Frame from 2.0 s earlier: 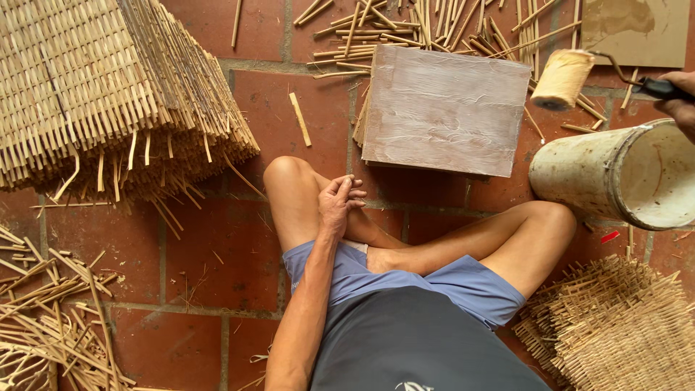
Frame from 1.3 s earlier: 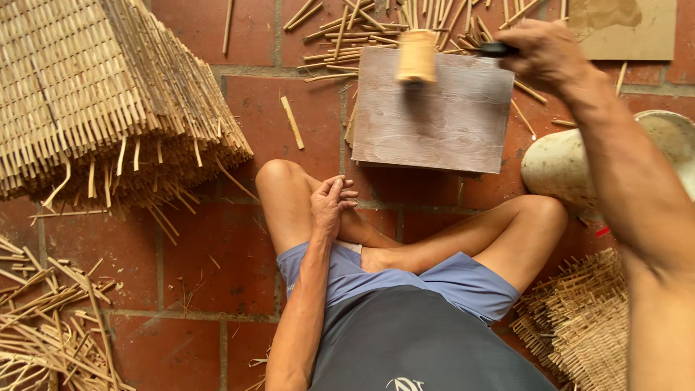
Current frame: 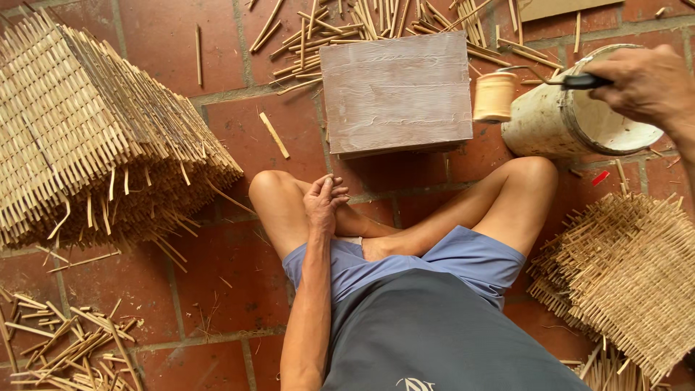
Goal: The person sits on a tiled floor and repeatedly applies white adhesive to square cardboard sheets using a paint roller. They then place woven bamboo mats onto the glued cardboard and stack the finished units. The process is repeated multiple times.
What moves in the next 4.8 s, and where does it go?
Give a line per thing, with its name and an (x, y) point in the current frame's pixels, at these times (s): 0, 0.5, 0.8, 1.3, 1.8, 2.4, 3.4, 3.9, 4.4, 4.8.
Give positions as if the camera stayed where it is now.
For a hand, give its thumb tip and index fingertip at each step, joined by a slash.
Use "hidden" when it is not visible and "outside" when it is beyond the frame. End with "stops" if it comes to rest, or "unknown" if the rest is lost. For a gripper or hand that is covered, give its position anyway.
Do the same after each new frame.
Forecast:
paint roller with black handle: (494, 97) (313, 136) (364, 107) (622, 116) (607, 145) stops
woven bamboo mat: (641, 282) (641, 282) (641, 282) (641, 282) (641, 282) outside outside (688, 217) (408, 112) (393, 112)
left hand: (329, 177)/(332, 172) (328, 175)/(331, 169) (328, 179)/(332, 172) (322, 191)/(324, 195) (355, 215)/(353, 213) (504, 301)/(506, 285) (552, 277)/(558, 253) (446, 202)/(453, 192) (315, 135)/(319, 130) (302, 132)/(304, 127)
right hand: (588, 93)/(586, 78) (385, 123)/(382, 112) (443, 116)/(439, 98) (605, 211)/(622, 198) (646, 324)/(662, 317) outside outside outside (478, 93)/(477, 93) (456, 100)/(457, 102)

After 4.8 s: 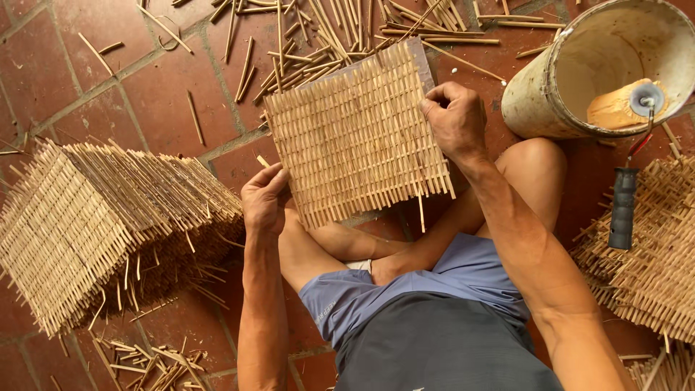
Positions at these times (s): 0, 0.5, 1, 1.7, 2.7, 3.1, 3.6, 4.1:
woven bamboo mat: (356, 136) (364, 117) (366, 115) (375, 106) (368, 112) stops
left hand: (282, 172)/(283, 166) (291, 147)/(291, 142) (294, 158)/(289, 151) (310, 160)/(310, 148) (303, 179)/(298, 168) (301, 137)/(296, 130) (302, 141)/(299, 134) (303, 140)/(301, 133)
right hand: (423, 102)/(427, 103) (432, 84)/(434, 86) (461, 114)/(460, 105) (463, 114)/(455, 105) (471, 126)/(471, 112) (448, 81)/(442, 80) (453, 92)/(443, 81) (464, 90)/(450, 81)

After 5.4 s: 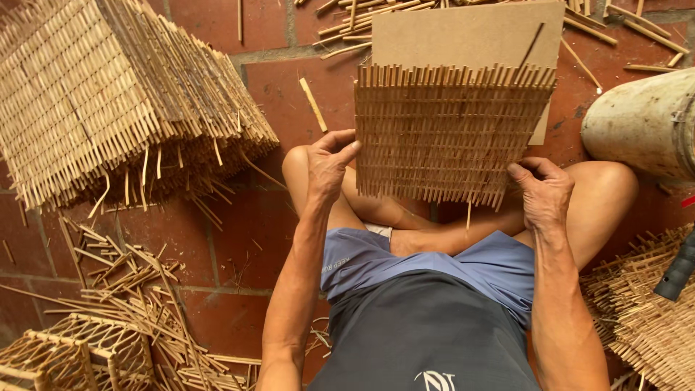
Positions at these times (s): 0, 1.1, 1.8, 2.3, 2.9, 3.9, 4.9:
woven bamboo mat: (447, 135) (433, 138) (448, 129) (468, 113) (463, 113) (444, 96) (40, 111)
left hand: (357, 143)/(358, 132) (355, 149)/(349, 128) (361, 139)/(354, 112) (353, 156)/(360, 152) (372, 176)/(371, 166) (350, 114)/(351, 104) outside
right hand: (511, 167)/(516, 162) (506, 170)/(512, 163) (516, 162)/(521, 152) (530, 150)/(536, 142) (533, 147)/(537, 139) (534, 123)/(536, 115) (139, 31)/(138, 26)

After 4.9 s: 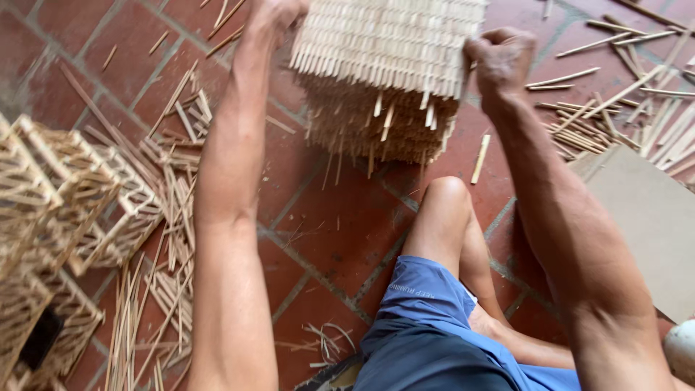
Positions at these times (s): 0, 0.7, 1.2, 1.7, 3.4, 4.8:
woven bamboo mat: (389, 38) (386, 16) (391, 19) (378, 53) stops
square cardboard sheet: (643, 223) (643, 223) (643, 223) (643, 223) (643, 223) (640, 267)
left hand: outside (313, 5)/outside (312, 1)/outside outside (534, 235)/(534, 230) (506, 240)/(503, 221)
right hand: (467, 41)/(466, 37) (455, 42)/(455, 49) (452, 41)/(464, 64) (452, 20)/(469, 10) outside outside

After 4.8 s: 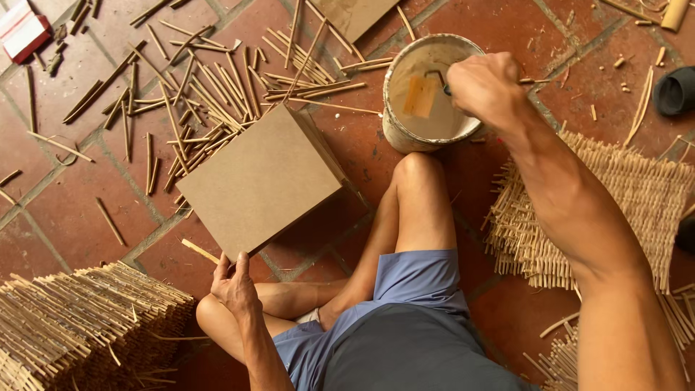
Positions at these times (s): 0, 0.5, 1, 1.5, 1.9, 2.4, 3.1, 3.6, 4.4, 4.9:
paint roller with black handle: (420, 96) (447, 92) (451, 81) (471, 56) (381, 42) (228, 169) (216, 154) (292, 85) (318, 73) (201, 186)
square cardboard sheet: (258, 182) (260, 183) (260, 181) (254, 177) (242, 175) (226, 177) (219, 175) (219, 174) (232, 172) (237, 172)
left hand: (243, 254)/(231, 248) (232, 255)/(228, 250) (237, 248)/(229, 246) (241, 242)/(233, 237) (243, 231)/(234, 225) (242, 229)/(231, 223) (241, 230)/(230, 223) (243, 231)/(231, 225) (243, 231)/(233, 225) (245, 235)/(241, 229)
right hand: (472, 93)/(474, 97) (494, 147)/(513, 136) (503, 144)/(506, 138) (518, 126)/(502, 132) (444, 108)/(455, 108) (287, 143)/(282, 129) (260, 109)/(252, 98) (340, 46)/(335, 29) (374, 26)/(367, 14) (245, 136)/(231, 130)

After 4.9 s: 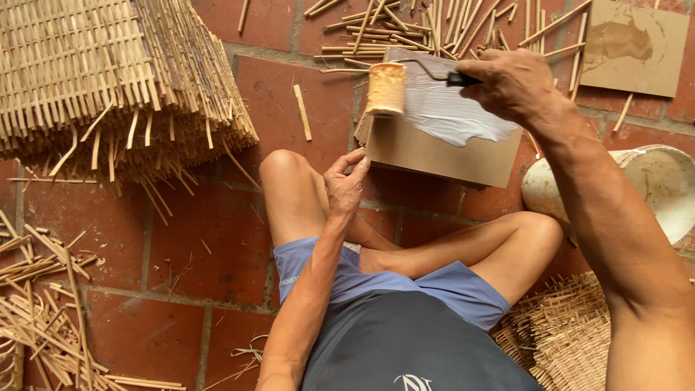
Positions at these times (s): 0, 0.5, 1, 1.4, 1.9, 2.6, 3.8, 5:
paint roller with black handle: (387, 90) (532, 132) (392, 124) (523, 155) (387, 149) (403, 156) (404, 121) (506, 103)
left hand: (366, 160)/(363, 150) (348, 176)/(352, 171) (336, 175)/(342, 169) (340, 175)/(346, 170) (340, 174)/(346, 168) (342, 169)/(348, 163) (339, 176)/(345, 171) (338, 178)/(343, 172)
right hand: (466, 93)/(460, 75) (607, 159)/(614, 142) (471, 133)/(467, 116) (600, 181)/(610, 166) (462, 156)/(463, 142) (473, 172)/(473, 157) (481, 127)/(474, 106) (587, 123)/(585, 105)

